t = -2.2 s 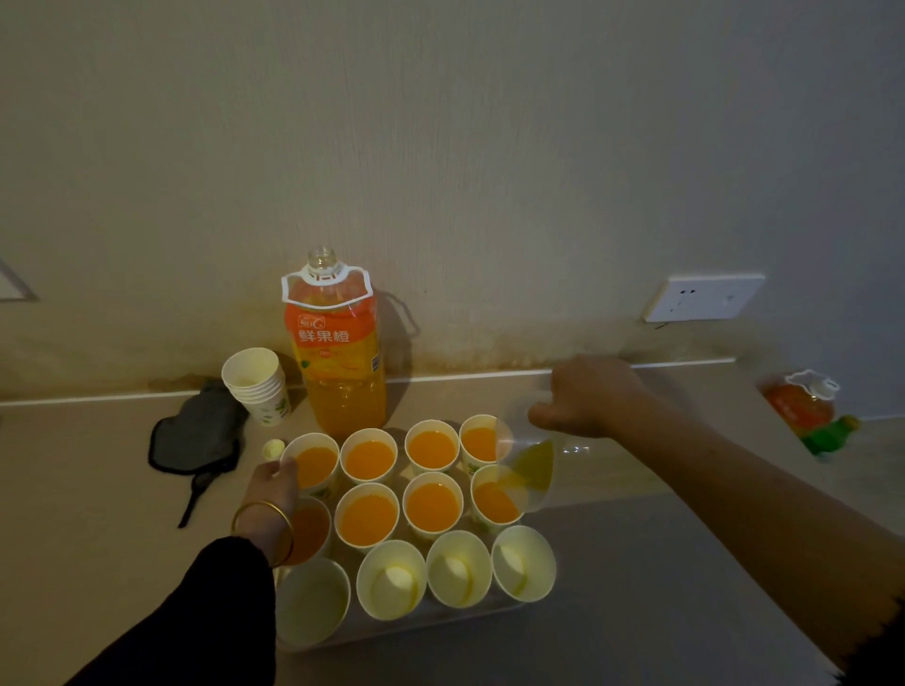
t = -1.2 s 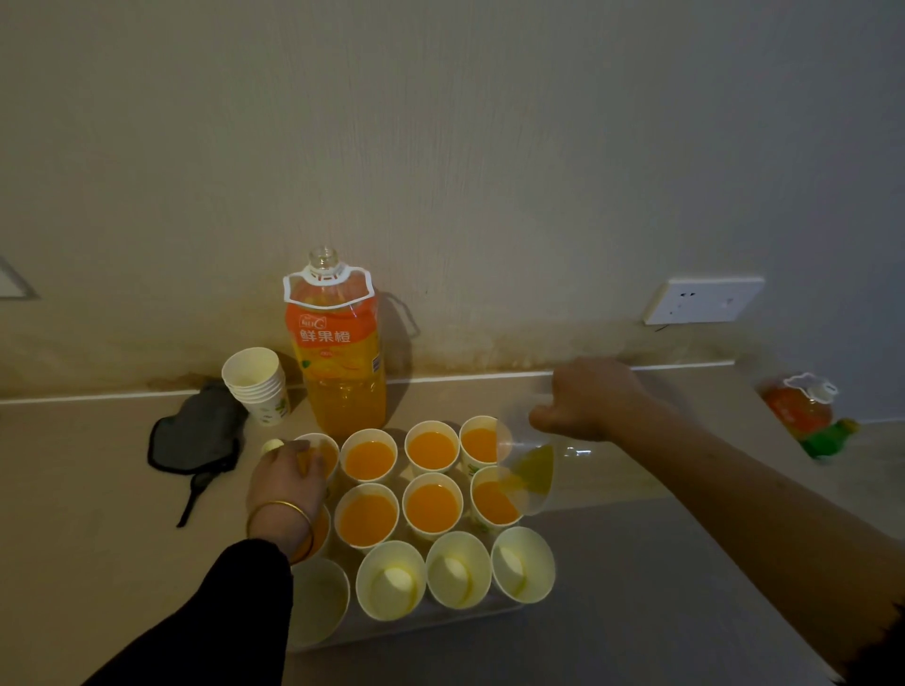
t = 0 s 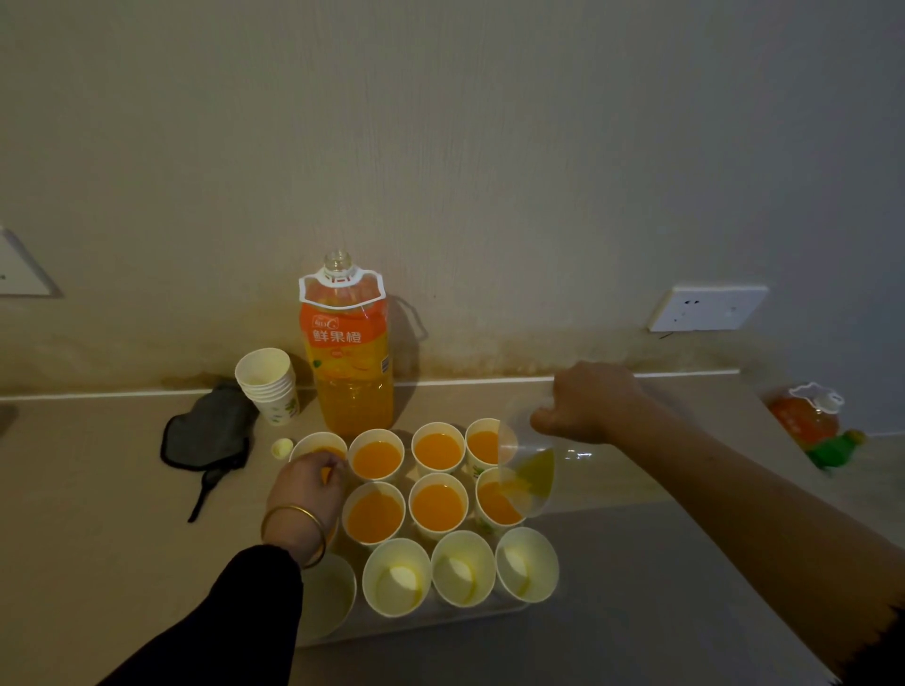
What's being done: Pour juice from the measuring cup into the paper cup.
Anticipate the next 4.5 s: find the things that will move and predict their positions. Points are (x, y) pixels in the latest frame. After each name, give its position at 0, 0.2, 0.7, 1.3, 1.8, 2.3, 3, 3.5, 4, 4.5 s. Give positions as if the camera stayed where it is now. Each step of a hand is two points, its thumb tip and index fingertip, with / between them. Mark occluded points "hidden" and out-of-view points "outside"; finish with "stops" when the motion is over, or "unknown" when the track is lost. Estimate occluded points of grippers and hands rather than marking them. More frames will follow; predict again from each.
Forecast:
clear plastic measuring cup: (584, 458) (584, 459) (581, 456) (578, 448) (494, 430) (472, 456) (597, 487) stops
left hand: (337, 460)/(346, 466) (339, 460)/(347, 465) (338, 461)/(346, 464) (320, 454)/(334, 455) (273, 475)/(285, 485) (282, 483)/(292, 498) (328, 449)/(340, 457) (336, 441)/(349, 446) (340, 446)/(350, 450) (342, 452)/(352, 456)
right hand: (524, 404)/(561, 403) (522, 405)/(560, 405) (526, 400)/(560, 396) (546, 385)/(589, 402) (495, 362)/(539, 394) (473, 390)/(524, 416) (553, 400)/(601, 433) (536, 409)/(573, 415) stops

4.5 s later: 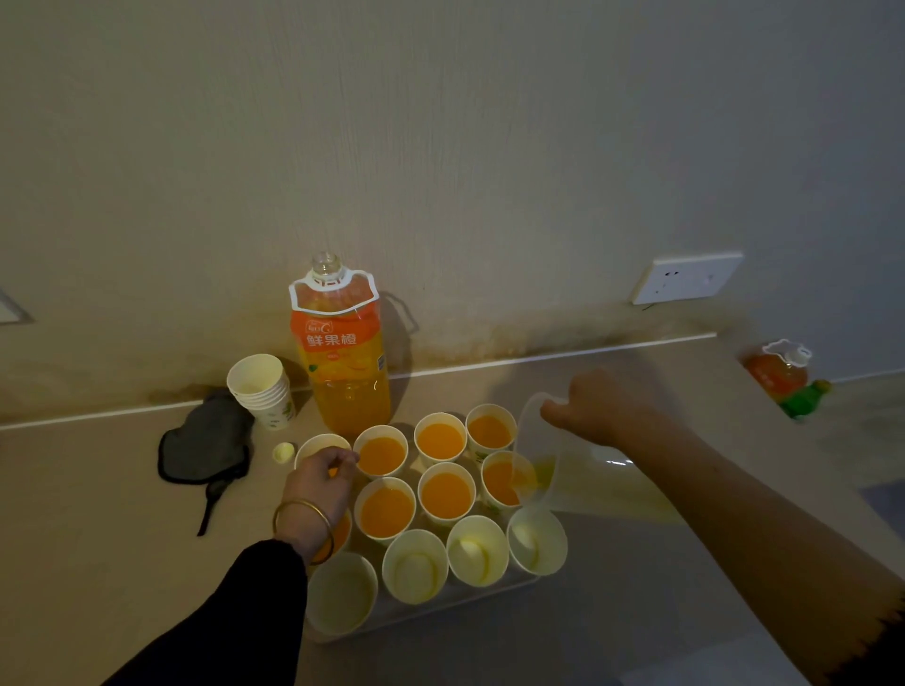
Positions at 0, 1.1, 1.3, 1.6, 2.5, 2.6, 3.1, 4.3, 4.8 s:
clear plastic measuring cup: (594, 463) (574, 427) (571, 423) (573, 424) (573, 423) (574, 423) (574, 421) (512, 409) (420, 489)
left hand: (348, 453)/(358, 455) (322, 442)/(337, 444) (321, 439)/(337, 441) (320, 443)/(336, 446) (323, 447)/(338, 452) (323, 448)/(337, 451) (323, 451)/(338, 454) (280, 479)/(302, 482) (260, 543)/(286, 570)
right hand: (536, 394)/(568, 395) (535, 348)/(561, 357) (529, 344)/(551, 346) (525, 347)/(555, 351) (523, 347)/(552, 344) (524, 346)/(554, 347) (525, 342)/(552, 340) (531, 335)/(580, 383) (402, 427)/(463, 448)

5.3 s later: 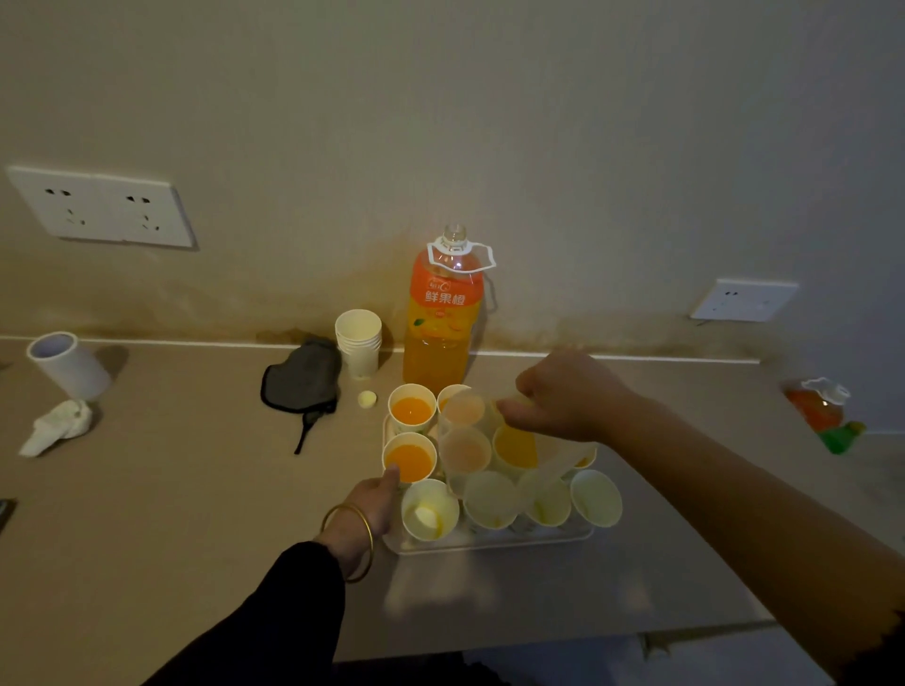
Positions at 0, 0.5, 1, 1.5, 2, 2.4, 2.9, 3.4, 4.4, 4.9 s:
clear plastic measuring cup: (520, 446) (503, 439) (495, 427) (493, 426) (494, 426) (496, 425) (497, 422) (496, 420) (494, 415) (491, 413)
left hand: (392, 458)/(404, 486) (397, 461)/(406, 495) (413, 504)/(411, 514) (411, 513)/(417, 520) (409, 514)/(421, 514) (410, 513)/(422, 517) (419, 503)/(426, 508) (422, 502)/(425, 507) stops
right hand: (489, 398)/(547, 407) (468, 406)/(517, 409) (453, 410)/(500, 409) (447, 414)/(495, 409) (449, 416)/(496, 411) (451, 416)/(498, 410) (445, 417)/(491, 412) (443, 421)/(491, 414) (435, 423)/(486, 417) (432, 429)/(479, 421)

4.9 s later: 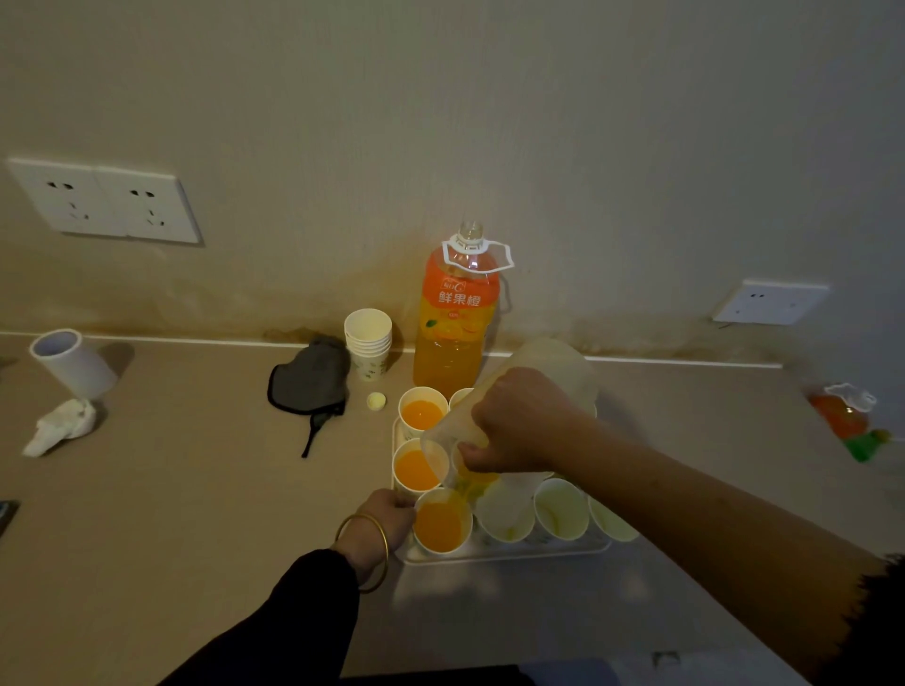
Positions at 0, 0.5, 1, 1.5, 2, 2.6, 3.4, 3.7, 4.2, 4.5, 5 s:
clear plastic measuring cup: (509, 423) (506, 423) (506, 422) (512, 419) (552, 396) (613, 258) (563, 311) (563, 315) stops
left hand: (438, 511)/(434, 519) (439, 510)/(433, 520) (430, 510)/(432, 519) (398, 497)/(406, 496) (383, 394)/(404, 398) (421, 306)/(434, 307) (448, 302)/(418, 281) (463, 290)/(435, 257) (477, 279)/(442, 246) (414, 314)/(397, 283) (374, 427)/(394, 466)
right hand: (447, 439)/(496, 430) (442, 443)/(493, 433) (442, 442)/(495, 431) (448, 440)/(496, 429) (531, 349)/(582, 357) (634, 241)/(642, 271) (582, 296)/(584, 325) (583, 300)/(580, 326) (604, 286)/(598, 326) (638, 325)/(611, 362) (599, 412)/(584, 460)

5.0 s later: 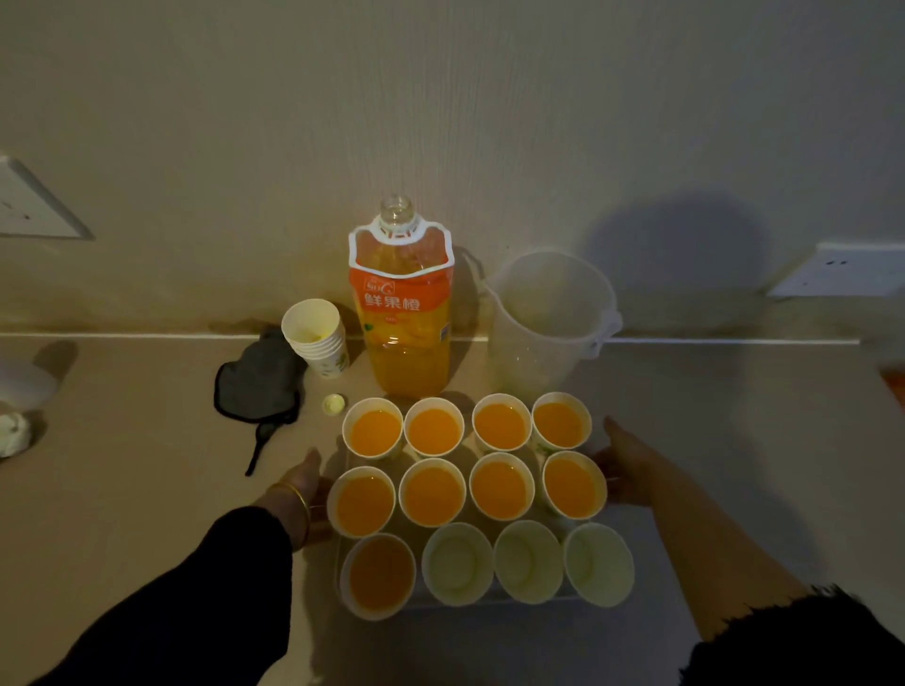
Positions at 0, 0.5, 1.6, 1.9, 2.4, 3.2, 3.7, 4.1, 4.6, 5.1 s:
large orange juice bottle: (404, 307) (404, 307) (404, 307) (404, 312) (409, 316) (433, 308) (437, 257) (431, 280) (416, 303) (404, 312)
left hand: (318, 448)/(344, 490) (325, 447)/(346, 489) (371, 319)/(333, 294) (395, 309)/(363, 266) (411, 342)/(387, 270) (428, 349)/(407, 259) (433, 296)/(417, 177) (419, 314)/(428, 182) (399, 337)/(429, 225) (378, 336)/(414, 241)
right hand: (601, 418)/(579, 472) (597, 424)/(584, 467) (425, 194)/(460, 180) (376, 218)/(389, 211) (395, 261)/(414, 229) (486, 219)/(463, 219) (568, 175)/(551, 156) (595, 234)/(579, 234) (558, 310)/(555, 309) (532, 322)/(523, 337)

